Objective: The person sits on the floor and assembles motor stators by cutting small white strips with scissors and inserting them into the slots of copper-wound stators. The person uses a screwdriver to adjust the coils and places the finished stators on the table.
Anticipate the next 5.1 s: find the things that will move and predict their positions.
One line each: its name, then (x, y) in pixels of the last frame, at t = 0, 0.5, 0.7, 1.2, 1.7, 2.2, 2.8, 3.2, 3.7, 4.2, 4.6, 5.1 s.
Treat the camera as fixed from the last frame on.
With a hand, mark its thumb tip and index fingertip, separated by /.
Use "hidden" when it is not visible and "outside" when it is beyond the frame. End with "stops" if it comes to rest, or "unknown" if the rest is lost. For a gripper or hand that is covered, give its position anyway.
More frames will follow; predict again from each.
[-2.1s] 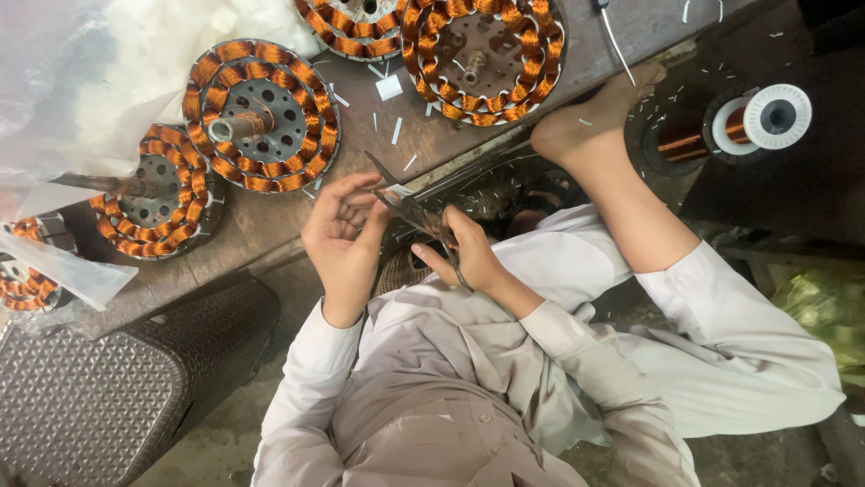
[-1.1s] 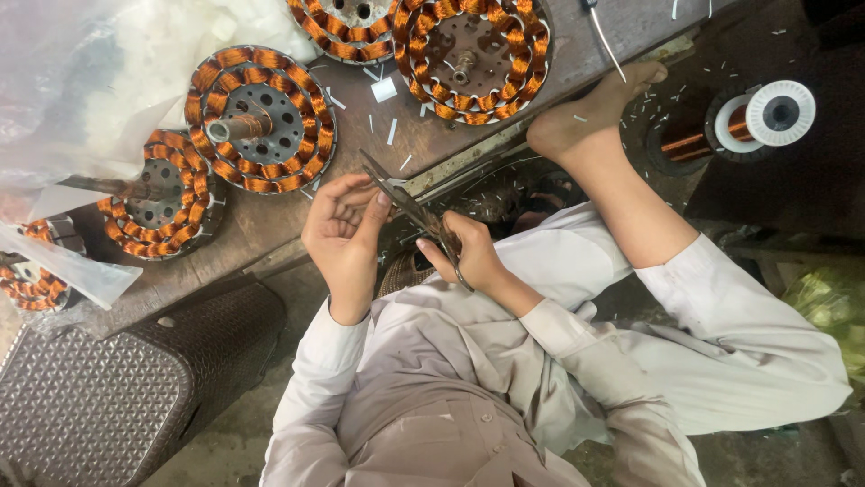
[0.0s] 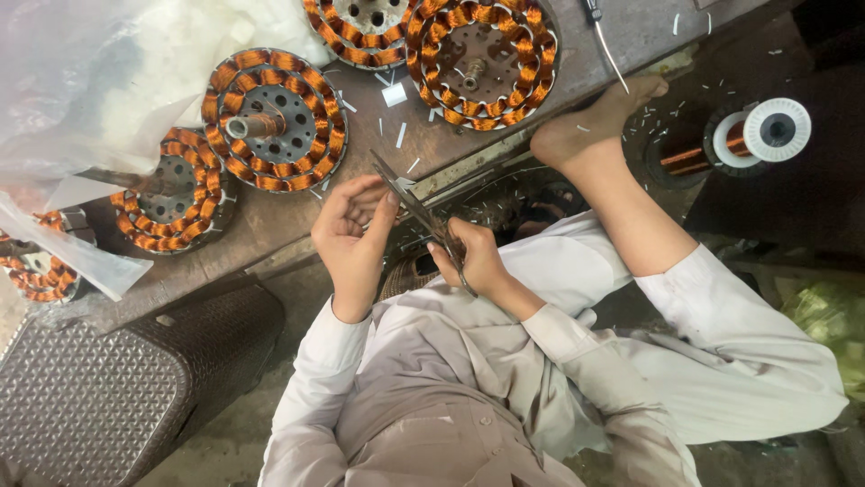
metal scissors: (428, 222) (426, 229) (425, 231) (416, 230) (419, 234) (423, 229) (428, 212) (421, 205) (420, 200) (429, 198) stops
small white insulation paper piece: (399, 185) hidden hidden hidden hidden hidden (392, 154) (391, 148) (390, 140) (389, 137) stops
left hand: (391, 199)/(378, 178) (388, 214)/(396, 171) (388, 218)/(397, 181) (377, 203)/(378, 175) (371, 187)/(366, 155) (355, 137)/(332, 112) (385, 148)/(376, 119) (381, 142)/(364, 110) (383, 139)/(368, 109) (399, 155)/(387, 105) (395, 150)/(361, 89) (387, 147)/(363, 92)
right hand: (432, 245)/(457, 251) (421, 276)/(433, 269) (420, 276)/(428, 273) (417, 281)/(421, 272) (417, 290)/(430, 273) (419, 281)/(437, 265) (416, 262)/(445, 250) (430, 247)/(456, 254) (411, 249)/(442, 238) (414, 245)/(447, 232) (417, 238)/(450, 243) (413, 249)/(438, 226)

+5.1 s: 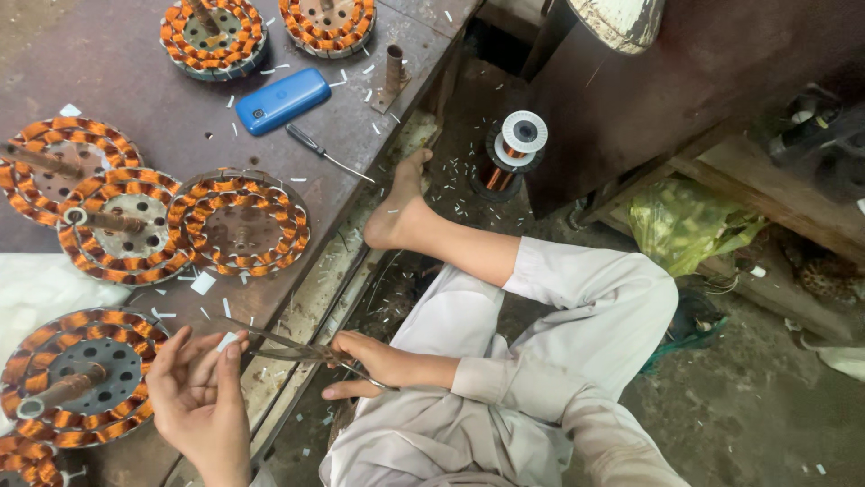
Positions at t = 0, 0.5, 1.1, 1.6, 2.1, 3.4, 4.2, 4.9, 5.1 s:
metal scissors: (316, 353) (325, 353) (322, 348) (324, 352) (322, 363) (324, 363) (339, 370) stops
small white insulation paper piece: (227, 342) (262, 341) (252, 339) (270, 333) (264, 332) (250, 355) (243, 353) (255, 350) (255, 350)
left hand: (234, 351)/(187, 332) (252, 348)/(240, 335) (247, 348)/(237, 338) (270, 345)/(259, 339) (264, 341)/(254, 336) (245, 356)/(226, 345) (236, 363)/(217, 356) (249, 360)/(230, 352) (248, 360)/(229, 352)
right hand: (331, 400)/(340, 366) (339, 400)/(354, 366) (332, 393)/(345, 380) (334, 392)/(367, 376) (336, 413)/(354, 396) (342, 407)/(357, 376) (354, 402)/(375, 381) (353, 386)/(379, 372) (351, 393)/(377, 374)

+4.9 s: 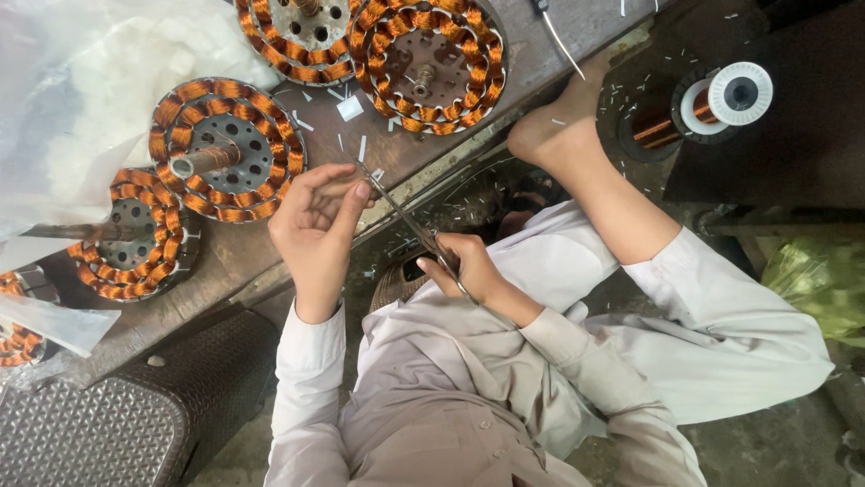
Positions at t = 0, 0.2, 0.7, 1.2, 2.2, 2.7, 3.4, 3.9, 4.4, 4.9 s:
left hand: (361, 188)/(346, 167) (360, 188)/(345, 167) (366, 190)/(352, 171) (367, 187)/(352, 171) (378, 187)/(353, 152) (366, 185)/(347, 156) (360, 184)/(347, 157) (364, 192)/(351, 162) (370, 213)/(352, 175) (343, 210)/(330, 200)
right hand: (421, 263)/(452, 267) (416, 268)/(448, 267) (412, 267)/(440, 261) (410, 271)/(439, 260) (413, 271)/(438, 266) (417, 274)/(444, 273) (411, 285)/(430, 269) (414, 274)/(438, 258) (413, 275)/(432, 255) (420, 266)/(434, 246)

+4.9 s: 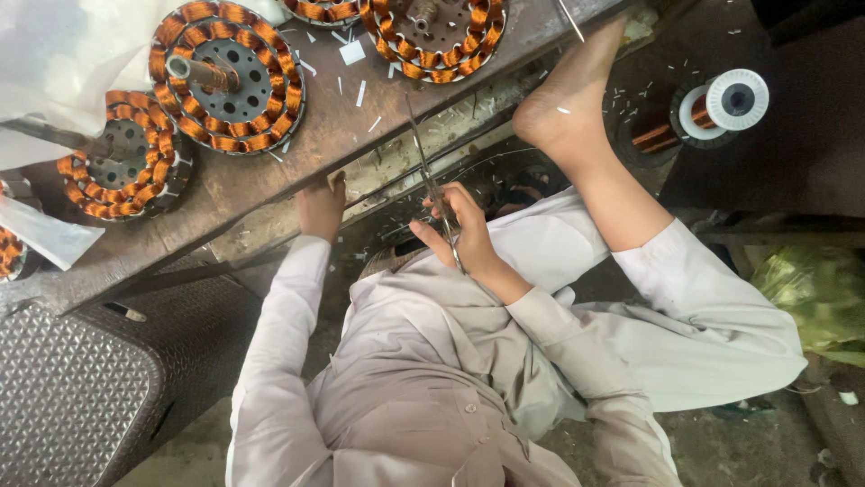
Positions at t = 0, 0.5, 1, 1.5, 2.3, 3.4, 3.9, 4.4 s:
metal scissors: (434, 192) (406, 181) (408, 213) (428, 191) stops
left hand: (342, 175)/(329, 164) (347, 138)/(337, 125) (328, 136)/(316, 118) (341, 123)/(321, 108) (380, 148)/(367, 137) (380, 149)/(369, 138) (380, 149)/(361, 140) (377, 145)/(354, 133)
right hand: (414, 227)/(429, 208) (403, 224)/(423, 206) (427, 245)/(451, 224) (426, 213)/(437, 216) (415, 198)/(442, 220) stops

